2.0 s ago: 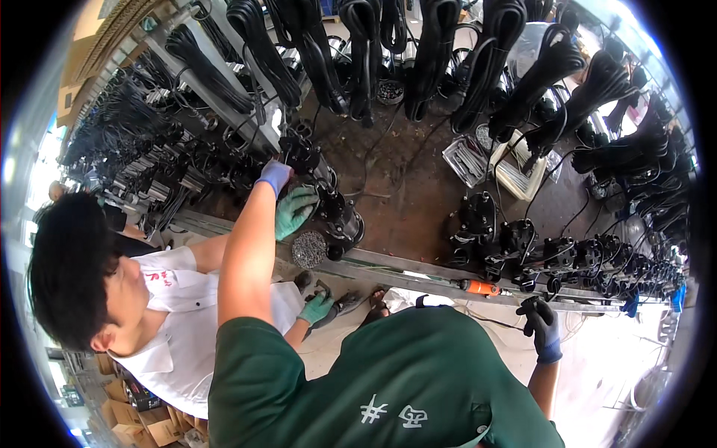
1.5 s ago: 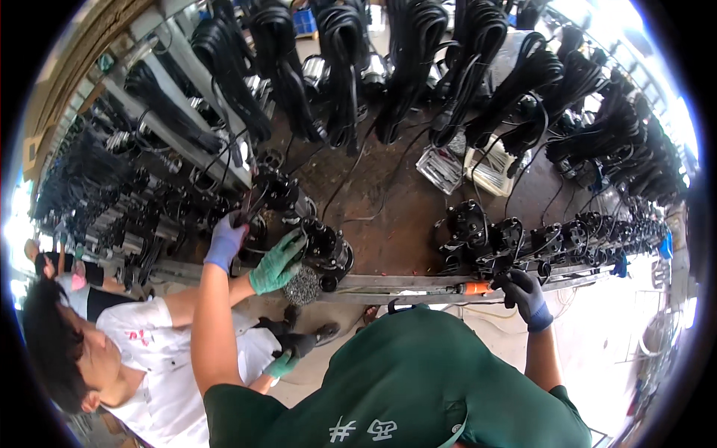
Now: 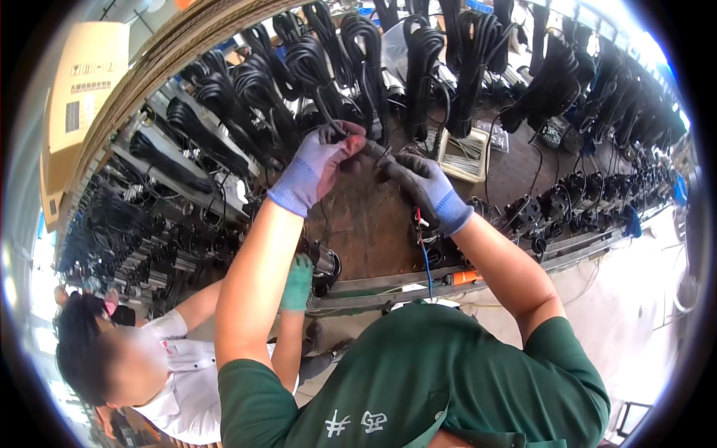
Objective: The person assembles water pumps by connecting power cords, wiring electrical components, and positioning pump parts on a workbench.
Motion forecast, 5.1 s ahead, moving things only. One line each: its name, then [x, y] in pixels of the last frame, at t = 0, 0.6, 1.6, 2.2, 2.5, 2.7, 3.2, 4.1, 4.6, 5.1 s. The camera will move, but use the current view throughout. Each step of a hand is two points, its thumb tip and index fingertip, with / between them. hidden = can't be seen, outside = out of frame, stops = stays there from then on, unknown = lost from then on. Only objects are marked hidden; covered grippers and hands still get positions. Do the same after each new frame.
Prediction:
black test socket with red and blue wires: [389, 165] [379, 159] [412, 154] [430, 154] [423, 158] [419, 162] [393, 172] [362, 175] [364, 178] [375, 173]
coiled black power cord: [365, 69] [360, 68] [390, 77] [406, 77] [399, 93] [401, 102] [356, 97] [349, 93] [339, 85] [356, 83]
black and steel water pump: [261, 218] [261, 218] [267, 220] [282, 204] [284, 202] [279, 196] stops
left hand: [352, 140]/[357, 133] [360, 150]/[361, 141] [258, 209]/[260, 197] [269, 178]/[261, 179] [274, 180]/[265, 173] [299, 214]/[293, 211] [322, 193]/[318, 188] [310, 166]/[309, 168] [317, 150]/[323, 151] [336, 161]/[345, 161]
right hand: [388, 167]/[380, 165] [382, 157]/[375, 162] [418, 204]/[412, 197] [430, 203]/[423, 198] [426, 205]/[418, 200] [426, 209]/[418, 201] [422, 211]/[415, 204] [411, 221]/[411, 210] [415, 218]/[414, 204] [414, 214]/[410, 210]

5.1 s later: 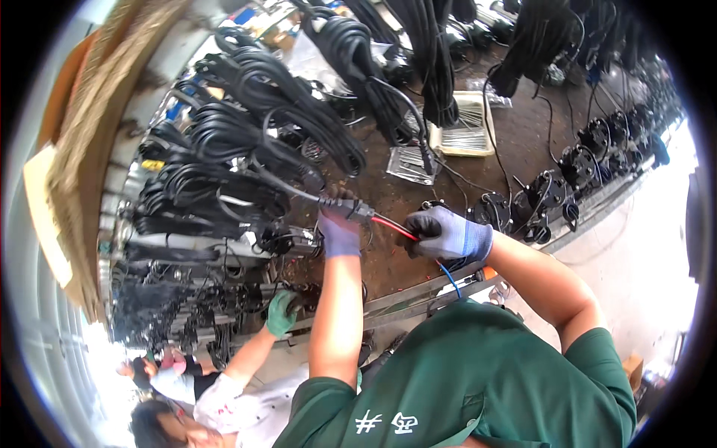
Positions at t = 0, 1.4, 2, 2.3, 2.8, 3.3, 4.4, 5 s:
black test socket with red and blue wires: [361, 211] [388, 178] [387, 182] [390, 182] [409, 156] [413, 151] [398, 173] [399, 195]
coiled black power cord: [300, 114] [293, 155] [327, 188] [330, 182] [333, 176] [319, 170] [258, 185] [301, 124]
left hand: [324, 192]/[334, 188] [353, 160]/[355, 147] [349, 166]/[358, 151] [361, 182]/[361, 167] [407, 324]/[401, 314] [365, 309]/[350, 303] [391, 287]/[388, 275] [362, 130]/[340, 109]
right hand: [417, 246]/[412, 241] [393, 189]/[381, 186] [394, 191]/[382, 178] [399, 194]/[390, 190] [428, 213]/[416, 209] [431, 212]/[419, 209] [385, 184]/[389, 167] [383, 207]/[389, 195]

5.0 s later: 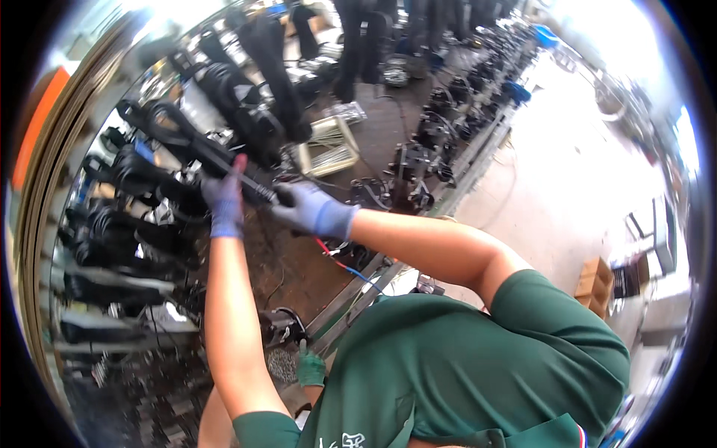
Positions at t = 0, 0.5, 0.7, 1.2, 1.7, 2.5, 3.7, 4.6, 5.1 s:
black test socket with red and blue wires: [282, 198] [267, 158] [289, 178] [349, 276] [345, 269] [389, 167] [341, 140] [355, 134] [358, 130]
coiled black power cord: [196, 146] [216, 171] [242, 219] [310, 297] [316, 308] stops
knotted black power cord bundle: [237, 103] hidden hidden hidden hidden [240, 113] [254, 103] [263, 136] [264, 136]
black water pump: [370, 196] [370, 196] [370, 196] [370, 196] [370, 196] [370, 196] [370, 196] [328, 228] [330, 225]
left hand: [241, 160]/[221, 151] [217, 164]/[197, 153] [234, 211]/[212, 194] [328, 312]/[304, 310] [353, 286]/[341, 270] [280, 158]/[274, 151] [325, 142]/[314, 134] [366, 255]/[354, 245] [365, 257]/[361, 245]
right hand: [271, 210]/[275, 203] [270, 172]/[268, 159] [287, 194]/[284, 181] [340, 281]/[340, 278] [348, 278]/[336, 257] [393, 167]/[388, 172] [351, 134]/[344, 147] [388, 150]/[378, 152] [385, 148]/[379, 149]

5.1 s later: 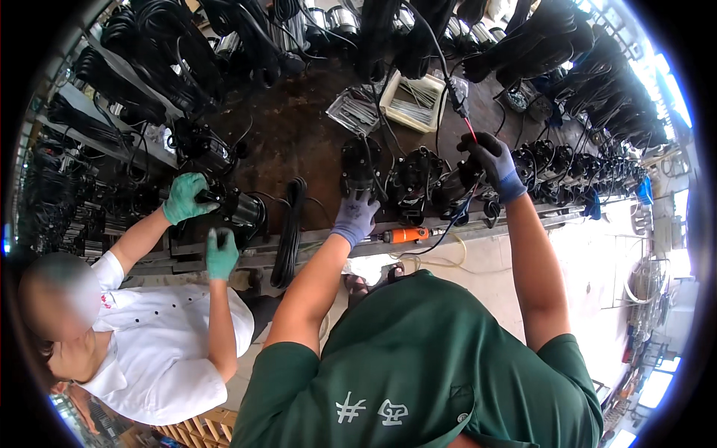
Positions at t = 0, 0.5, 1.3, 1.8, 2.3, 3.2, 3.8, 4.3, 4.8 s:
black test socket with red and blue wires: [460, 109] [456, 111] [456, 122] [452, 119] [450, 117] [370, 134] [355, 115] [370, 105] [370, 101]
knotted black power cord bundle: [375, 39] [368, 24] outside [385, 39] outside stops
black water pump: [362, 166] [347, 172] [352, 180] stops
left hand: [369, 218]/[375, 205] [366, 222]/[366, 210] [449, 124]/[456, 87] [424, 121]/[438, 97] [424, 111]/[441, 85] [337, 24]/[318, 12] [327, 20]/[330, 21] [330, 4]/[325, 4] outside
right hand: [471, 143]/[464, 140] [477, 142]/[465, 141] [457, 121]/[445, 125] [458, 119]/[446, 122] [458, 117]/[450, 125] [368, 135]/[362, 137] [362, 113]/[356, 122] [364, 107]/[355, 109] [376, 97]/[366, 106]

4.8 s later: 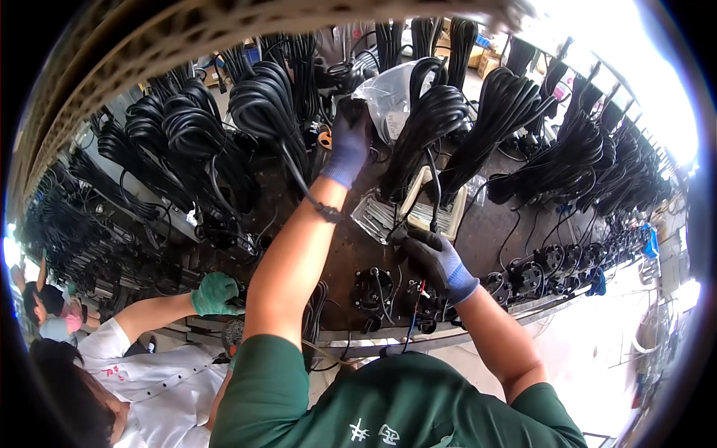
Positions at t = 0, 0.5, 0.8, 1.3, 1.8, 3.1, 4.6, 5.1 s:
black test socket with red and blue wires: [401, 239] [392, 224] [388, 237] [392, 248] [399, 258] [395, 254] [395, 277] [397, 277]
knotted black power cord bundle: [426, 129] [426, 129] [426, 129] [426, 129] [414, 129] [411, 128] [389, 132] [389, 132]
thin black cable bundle: [364, 140] [368, 158] [371, 209] [380, 215] stops
steel motor housing with orange top: [325, 146] [325, 146] [325, 146] [325, 146] [325, 146] [325, 146] [324, 162] [317, 172]
left hand: [363, 111]/[361, 100] [334, 200]/[342, 182] [364, 232]/[370, 216] [370, 248]/[376, 239] [381, 263]/[386, 249] [379, 256]/[389, 237] [319, 182]/[308, 160] [325, 190]/[306, 175]
right hand: [407, 237]/[396, 242] [397, 226]/[386, 225] [396, 244]/[385, 239] [400, 257]/[390, 249] [410, 260]/[404, 258] [394, 263]/[387, 258] [388, 287]/[395, 270] [390, 289]/[398, 269]

